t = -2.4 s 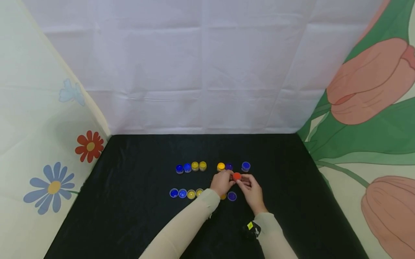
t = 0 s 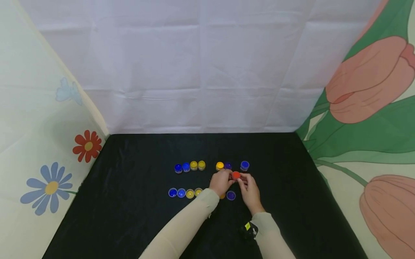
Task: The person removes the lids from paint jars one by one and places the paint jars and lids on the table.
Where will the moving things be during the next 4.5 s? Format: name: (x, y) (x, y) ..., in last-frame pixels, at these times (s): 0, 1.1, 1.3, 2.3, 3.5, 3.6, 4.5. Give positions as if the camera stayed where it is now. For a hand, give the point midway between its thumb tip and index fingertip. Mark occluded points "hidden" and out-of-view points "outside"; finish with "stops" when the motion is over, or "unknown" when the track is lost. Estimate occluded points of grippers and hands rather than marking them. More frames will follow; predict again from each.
red paint jar: (235, 178) (235, 178) (234, 178) (235, 176) (238, 174) (238, 174) (238, 169)
red jar lid: (236, 175) (236, 175) (236, 175) (241, 175) (244, 182) (244, 182) (240, 198)
left hand: (242, 179) (242, 179) (242, 179) (244, 179) (245, 176) (245, 175) (244, 170)
right hand: (248, 177) (248, 176) (246, 176) (251, 176) (252, 182) (251, 182) (246, 199)

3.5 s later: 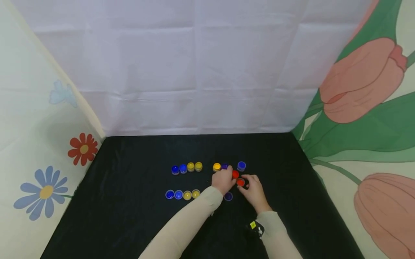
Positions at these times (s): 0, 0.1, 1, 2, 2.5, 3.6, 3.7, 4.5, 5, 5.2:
red jar lid: (241, 183) (241, 183) (237, 199) stops
blue paint jar: (241, 168) (241, 168) (241, 168) (241, 168) (242, 168) (245, 179) stops
blue jar lid: (242, 165) (242, 165) (242, 165) (242, 165) (243, 165) (247, 177) stops
left hand: (242, 176) (242, 176) (241, 170) (246, 164) (249, 168) (254, 178) stops
right hand: (249, 182) (248, 183) (243, 200) (250, 186) (254, 169) (257, 179) stops

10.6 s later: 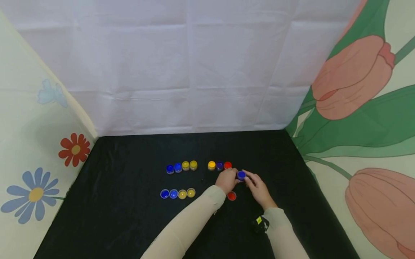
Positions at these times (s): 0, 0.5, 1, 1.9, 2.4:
blue paint jar: (241, 178) (240, 177) (241, 178) (240, 170) (239, 168)
blue jar lid: (241, 174) (242, 174) (245, 173) (243, 193) (241, 195)
left hand: (248, 178) (248, 178) (249, 180) (246, 169) (245, 167)
right hand: (253, 174) (252, 175) (254, 173) (249, 193) (247, 196)

